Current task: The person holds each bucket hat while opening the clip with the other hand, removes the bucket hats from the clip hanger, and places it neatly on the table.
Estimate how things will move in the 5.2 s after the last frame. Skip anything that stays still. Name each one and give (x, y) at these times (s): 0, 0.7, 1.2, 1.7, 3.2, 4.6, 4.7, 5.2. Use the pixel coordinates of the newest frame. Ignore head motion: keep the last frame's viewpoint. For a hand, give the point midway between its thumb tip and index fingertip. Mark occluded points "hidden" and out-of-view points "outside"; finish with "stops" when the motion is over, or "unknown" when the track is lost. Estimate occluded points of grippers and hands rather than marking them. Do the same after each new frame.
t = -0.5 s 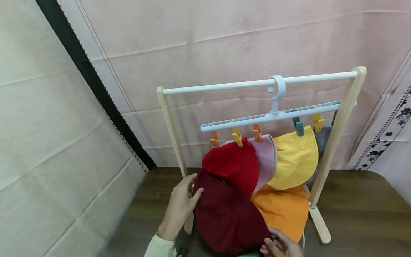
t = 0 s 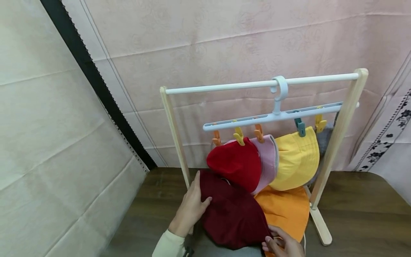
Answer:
maroon bucket hat: (232, 213) (235, 218) (233, 220) (231, 219) (238, 225) stops
left hand: (203, 183) (208, 188) (216, 196) (226, 203) (230, 174) (238, 135) (238, 134) (232, 136)
right hand: (263, 233) (264, 228) (260, 233) (255, 229) (253, 192) (265, 157) (266, 157) (285, 151)

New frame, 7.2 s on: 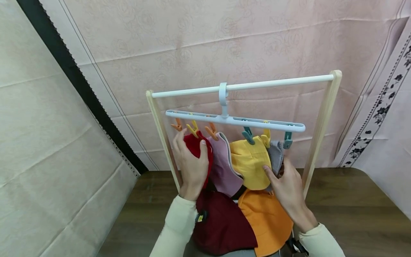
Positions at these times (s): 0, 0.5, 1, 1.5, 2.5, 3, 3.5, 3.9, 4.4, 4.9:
gray bucket hat: (277, 157) (269, 165) (268, 171) (268, 173) (271, 176) (271, 177) (269, 180) (274, 184) (279, 181) (287, 182)
yellow bucket hat: (251, 162) (245, 162) (245, 163) (242, 157) (240, 165) stops
left hand: (194, 135) (234, 150) (240, 152) (242, 153) (263, 140) (263, 141) (263, 142) (261, 141) (244, 161) (245, 196)
right hand: (267, 163) (259, 166) (261, 169) (273, 167) (273, 167) (268, 163) (269, 170) (277, 174) (287, 174) (304, 171)

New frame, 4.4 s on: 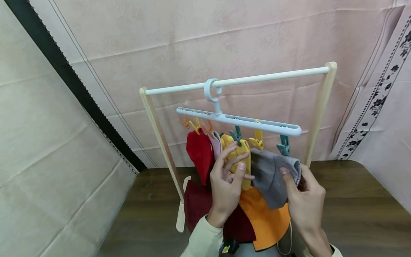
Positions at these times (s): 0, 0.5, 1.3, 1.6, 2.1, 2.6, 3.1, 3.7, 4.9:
gray bucket hat: (274, 176) (282, 177) (287, 182) (279, 184) (263, 189) (260, 192) (261, 193) (259, 194) (252, 201)
left hand: (239, 157) (242, 192) (254, 204) (249, 204) (238, 207) (233, 208) (230, 210) (235, 217) (221, 179)
right hand: (283, 169) (299, 166) (314, 162) (301, 164) (283, 167) (280, 175) (282, 201) (280, 193) (248, 175)

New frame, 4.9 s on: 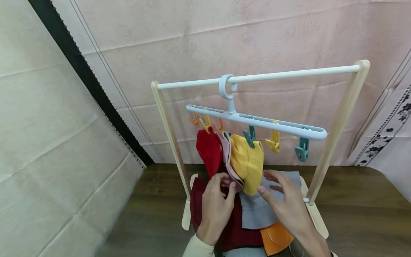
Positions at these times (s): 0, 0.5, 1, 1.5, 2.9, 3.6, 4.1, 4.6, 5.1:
red bucket hat: (209, 150) (209, 150) (209, 150) (209, 150) (222, 162) (225, 167) (227, 171) stops
yellow bucket hat: (248, 162) (250, 162) (262, 156) (262, 156) (288, 159) stops
light blue clip hanger: (233, 117) (233, 117) (233, 117) (233, 117) (233, 117) (233, 117) (233, 117) (256, 115) (256, 116)
left hand: (231, 180) (232, 158) (242, 154) (234, 154) (212, 148) (217, 154) (219, 148) (217, 135) (218, 135)
right hand: (259, 178) (257, 168) (262, 157) (265, 156) (266, 158) (235, 155) (234, 160) (233, 166) (233, 175)

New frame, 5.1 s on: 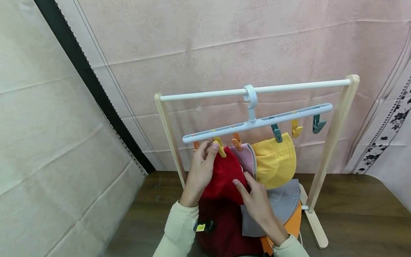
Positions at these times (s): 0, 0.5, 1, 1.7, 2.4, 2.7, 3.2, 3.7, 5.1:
red bucket hat: (224, 176) (225, 179) (226, 183) (226, 183) (217, 177) (221, 183) (227, 196) (223, 192) (228, 197)
left hand: (218, 142) (219, 142) (215, 139) (217, 170) (193, 161) (197, 164) (205, 173) (200, 172) (219, 190)
right hand: (232, 180) (236, 184) (238, 185) (239, 183) (233, 201) (240, 206) (241, 205) (240, 198) (247, 199)

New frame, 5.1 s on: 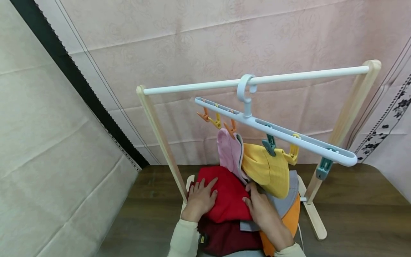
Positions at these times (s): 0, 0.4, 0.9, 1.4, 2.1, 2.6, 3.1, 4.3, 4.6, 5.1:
left hand: (215, 185) (215, 187) (225, 186) (231, 191) (231, 188) (243, 175) (258, 155) (272, 142) stops
right hand: (243, 194) (242, 202) (239, 198) (241, 200) (263, 181) (291, 169) (282, 168) (271, 166) (269, 168) (270, 172)

